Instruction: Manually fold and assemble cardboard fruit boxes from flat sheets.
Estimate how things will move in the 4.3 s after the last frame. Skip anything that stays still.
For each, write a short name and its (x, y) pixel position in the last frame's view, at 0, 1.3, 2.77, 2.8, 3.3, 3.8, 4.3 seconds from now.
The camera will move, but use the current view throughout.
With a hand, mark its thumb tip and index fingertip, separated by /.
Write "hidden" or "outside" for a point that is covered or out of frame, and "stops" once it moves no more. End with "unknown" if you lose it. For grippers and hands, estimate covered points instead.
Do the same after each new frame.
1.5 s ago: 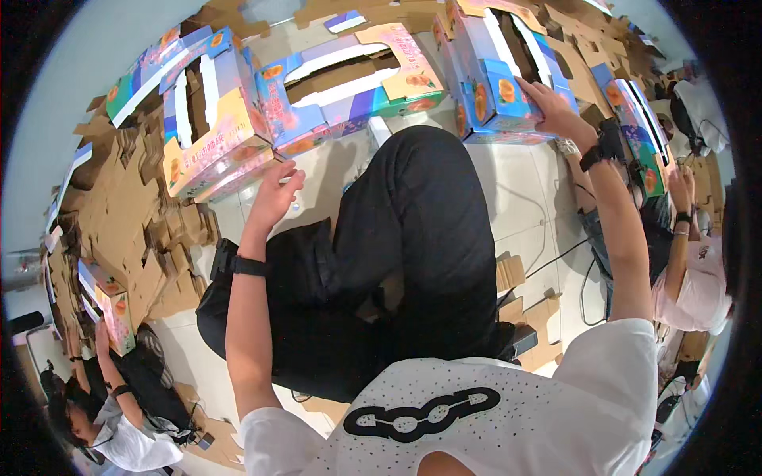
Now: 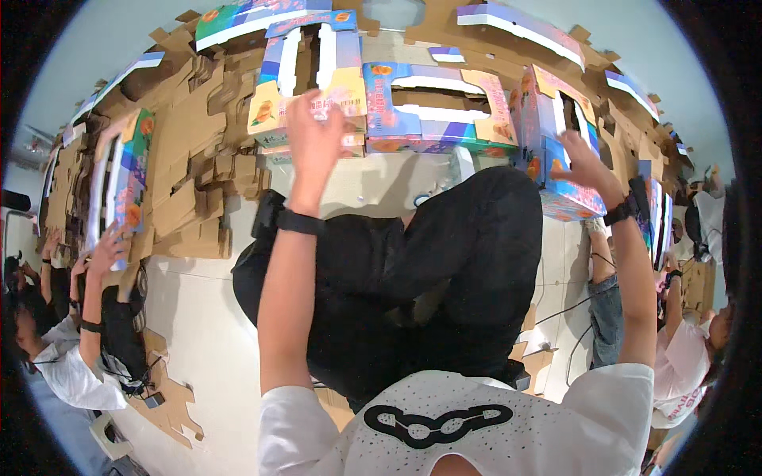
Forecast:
colorful peach-print cardboard box: (310, 77) (314, 85) (305, 89) (307, 89) (322, 91) (338, 87) (338, 111)
left hand: (337, 108)/(313, 93) (261, 99)/(279, 102) (304, 119)/(311, 122) (310, 122)/(317, 124) (280, 111)/(250, 119) (332, 114)/(345, 121) (404, 178)/(388, 171)
right hand: (557, 177)/(557, 136) (370, 73)/(360, 83) (370, 78)/(366, 85) (367, 82)/(367, 88) (377, 109)/(394, 89) (409, 70)/(426, 72) (370, 151)/(358, 101)

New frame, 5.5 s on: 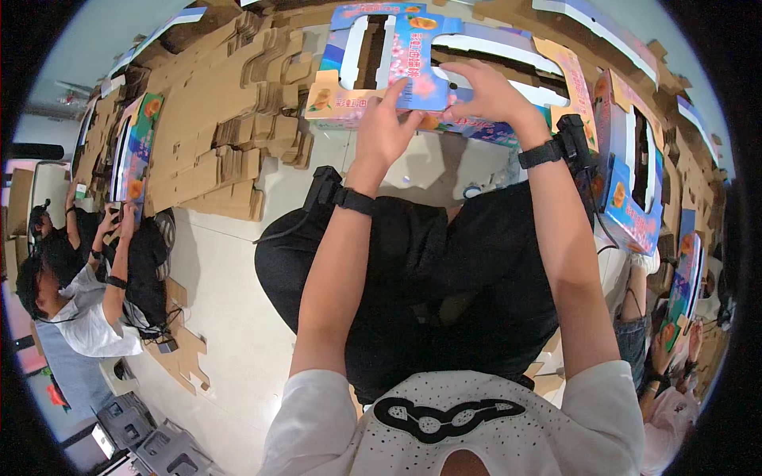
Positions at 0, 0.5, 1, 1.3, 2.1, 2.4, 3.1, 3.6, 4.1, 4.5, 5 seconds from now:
colorful peach-print cardboard box: (492, 74) (492, 73) (503, 74) (505, 67) (516, 74) (518, 77) (517, 80) (513, 75) stops
colorful peach-print cardboard box: (362, 67) (362, 67) (362, 67) (362, 67) (372, 69) (375, 64) (379, 61) (371, 65) (357, 65) (354, 66) (371, 65)
left hand: (420, 113)/(402, 83) (445, 128)/(412, 83) (417, 113)/(397, 83) (393, 112)/(379, 90) (421, 144)/(408, 112) (419, 146)/(407, 112) (344, 140)/(347, 107) (356, 125)/(349, 86) (342, 122)/(338, 86) (338, 128)/(336, 89) (354, 121)/(350, 81)
right hand: (452, 114)/(444, 65) (452, 116)/(446, 74) (478, 121)/(472, 61) (488, 107)/(481, 47) (496, 110)/(489, 53) (486, 114)/(488, 54) (446, 106)/(462, 50) (461, 109)/(463, 55) (464, 105)/(465, 52) unknown

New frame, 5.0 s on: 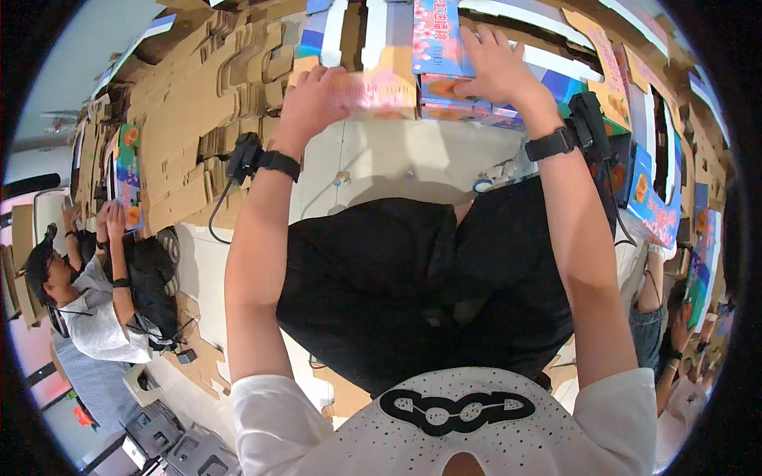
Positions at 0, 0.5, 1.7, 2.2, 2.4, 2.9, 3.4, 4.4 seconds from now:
colorful peach-print cardboard box: (356, 52) (360, 56) (360, 56) (360, 56) (360, 56) (365, 48) (365, 43) (314, 36)
left hand: (346, 115)/(337, 72) (386, 138)/(380, 124) (400, 129)/(403, 122) (404, 127)/(401, 123) (405, 116)/(403, 111) (390, 119)/(394, 76) (381, 123)/(373, 78) (377, 114)/(354, 60)
right hand: (464, 89)/(461, 29) (466, 89)/(464, 31) (446, 77)/(466, 29) (454, 86)/(465, 31) (467, 63)/(463, 38) (472, 63)/(465, 40) (472, 64)/(465, 43) (465, 65)/(468, 44)

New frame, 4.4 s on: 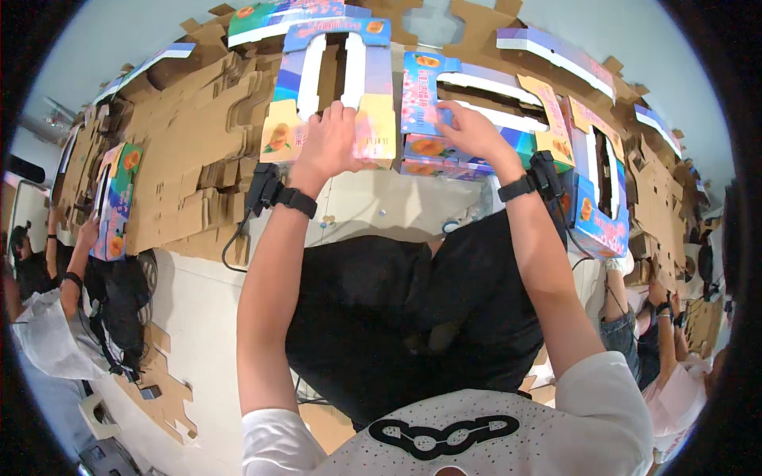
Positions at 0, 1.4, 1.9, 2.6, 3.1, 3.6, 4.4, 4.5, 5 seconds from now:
colorful peach-print cardboard box: (486, 109) (482, 111) (474, 102) (387, 111) (388, 109) (384, 112) (340, 103) (345, 99) (340, 104)
colorful peach-print cardboard box: (332, 90) (344, 151) stops
left hand: (365, 165)/(351, 117) (413, 165)/(422, 122) (384, 100)/(357, 87) (305, 105)/(308, 118) (336, 121)/(330, 131) (343, 124)/(318, 120) (294, 151)/(284, 113) (316, 157)/(301, 108) (340, 152)/(337, 99)
right hand: (439, 125)/(441, 108) (479, 163)/(471, 113) (479, 149)/(468, 91) (449, 115)/(452, 94) (438, 107)/(433, 117) (431, 108)/(423, 124) (455, 89)/(453, 96) (465, 87)/(463, 98) (418, 108)/(414, 127)

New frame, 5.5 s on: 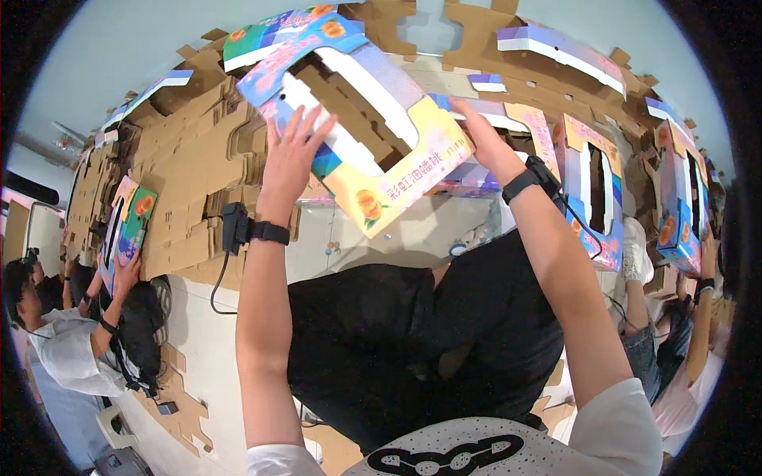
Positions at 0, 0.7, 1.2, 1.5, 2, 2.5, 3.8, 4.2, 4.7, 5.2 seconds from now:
colorful peach-print cardboard box: (355, 119) (333, 142) (337, 126) (336, 125) (349, 117) (398, 117) (487, 129) (488, 127) (485, 124) (492, 136)
colorful peach-print cardboard box: (127, 233) (127, 233) (127, 233) (127, 233) (127, 233) (127, 233) (127, 233) (127, 233) (127, 233) (252, 398)
left hand: (301, 154)/(335, 123) (265, 150)/(294, 159) (279, 134)/(286, 139) (282, 152)/(289, 160) (270, 128)/(300, 132) (393, 134)/(400, 135) (407, 150)/(409, 150) (417, 160)/(403, 150) (202, 364)/(189, 346) (267, 404)/(229, 384)
right hand: (451, 98)/(439, 113) (382, 180)/(390, 173) (387, 164)/(392, 156) (383, 168)/(394, 160) (423, 118)/(415, 123) (483, 101)/(494, 79) (495, 167)/(471, 111) (487, 171)/(470, 114) (456, 160)/(455, 107) (453, 167)/(455, 114)

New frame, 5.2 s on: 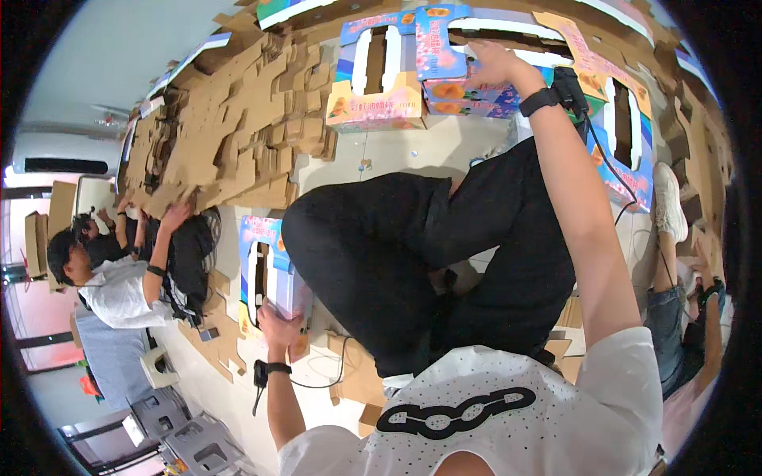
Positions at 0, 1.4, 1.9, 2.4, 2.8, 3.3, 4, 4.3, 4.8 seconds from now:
colorful peach-print cardboard box: (505, 59) (500, 51) (506, 49) (506, 49) (507, 45) (501, 50) (500, 42) stops
colorful peach-print cardboard box: (272, 281) (358, 64) (378, 61) (371, 59) (370, 57) (362, 54) (367, 61) (364, 63) (347, 37)
left hand: (298, 317)/(264, 297) (288, 109)/(300, 120) (332, 89)/(332, 99) (361, 66)/(347, 50) (376, 75)/(369, 86) (365, 69)/(359, 86) (386, 71)/(373, 90) (380, 70)/(369, 91) (358, 60)/(350, 78)
right hand: (470, 88)/(470, 43) (455, 85)/(443, 31) (408, 109)/(383, 72) (395, 109)/(378, 75) (439, 76)/(438, 21) (476, 83)/(461, 36) (427, 99)/(420, 43) (419, 106)/(410, 53) (428, 14)/(448, 17)

